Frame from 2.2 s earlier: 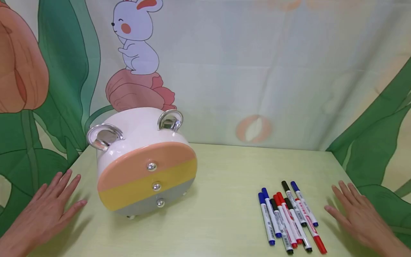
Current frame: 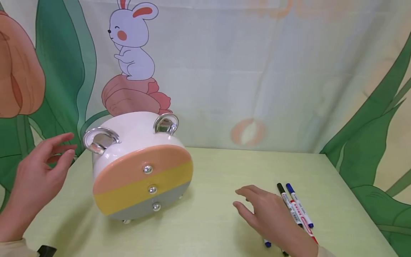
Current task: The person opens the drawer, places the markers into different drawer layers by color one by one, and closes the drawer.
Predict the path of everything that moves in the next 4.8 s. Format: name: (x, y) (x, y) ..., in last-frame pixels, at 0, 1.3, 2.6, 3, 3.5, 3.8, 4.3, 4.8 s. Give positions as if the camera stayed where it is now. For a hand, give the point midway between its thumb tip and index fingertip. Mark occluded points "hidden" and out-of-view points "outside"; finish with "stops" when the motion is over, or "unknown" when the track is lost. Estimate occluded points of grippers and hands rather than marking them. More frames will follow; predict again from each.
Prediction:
white round drawer organizer with silver ears: (140, 159) (140, 159) (142, 157) (148, 158) (164, 159) (170, 159) (182, 159) (192, 158)
orange drawer with silver knob: (145, 164) (145, 164) (145, 163) (151, 164) (166, 166) (172, 167) (182, 166) (191, 166)
left hand: (84, 141) (101, 129) (104, 131) (112, 132) (129, 131) (137, 130) (150, 128) (162, 126)
right hand: (227, 191) (167, 172) (150, 165) (156, 167) (170, 169) (177, 169) (185, 169) (193, 169)

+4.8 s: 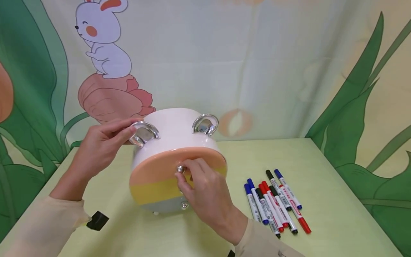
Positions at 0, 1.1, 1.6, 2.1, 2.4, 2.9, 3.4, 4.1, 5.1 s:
white round drawer organizer with silver ears: (177, 155) (190, 149) stops
orange drawer with silver knob: (178, 163) (191, 156) (192, 154) (192, 154) (192, 154) (193, 157) (193, 161) (194, 167) (194, 172)
left hand: (143, 125) (158, 119) stops
right hand: (177, 166) (188, 160) (187, 159) (186, 158) (187, 158) (189, 161) (189, 167) (190, 177) (190, 185)

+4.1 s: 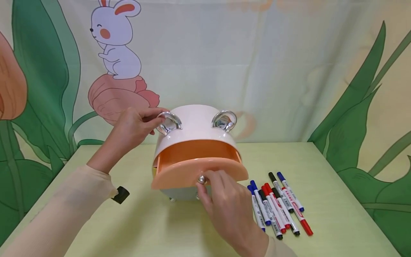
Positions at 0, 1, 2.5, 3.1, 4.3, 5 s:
orange drawer with silver knob: (199, 166) (199, 171) (198, 180) stops
right hand: (196, 175) (196, 183) (198, 197) (207, 197) (254, 179) (246, 196)

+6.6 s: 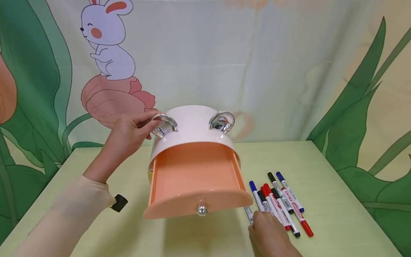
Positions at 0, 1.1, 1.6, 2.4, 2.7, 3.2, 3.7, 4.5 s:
blue-capped white marker: (250, 216) (269, 183) (279, 169) (280, 163) (276, 164) (266, 162) (249, 163) (229, 164)
right hand: (242, 218) (258, 187) (271, 175) (276, 169) (273, 170) (267, 168) (253, 166) (236, 164)

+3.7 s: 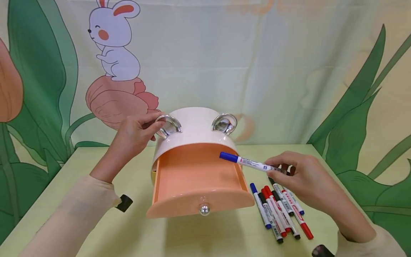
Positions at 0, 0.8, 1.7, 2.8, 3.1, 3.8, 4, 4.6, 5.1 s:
blue-capped white marker: (252, 164) (232, 164) (209, 162) (198, 172) (198, 175) hidden hidden hidden hidden
right hand: (255, 167) (238, 165) (219, 163) (209, 167) (208, 168) (228, 160) (240, 159) (252, 177) (249, 196)

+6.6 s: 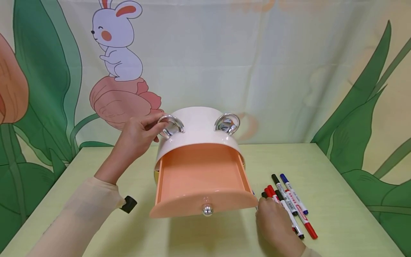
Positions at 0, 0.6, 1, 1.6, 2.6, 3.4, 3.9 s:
blue-capped white marker: (257, 206) (255, 211) (264, 207) (272, 199) (289, 180) (285, 175) (279, 168)
right hand: (249, 202) (250, 208) (256, 207) (260, 196) (274, 176) (272, 171) (266, 166)

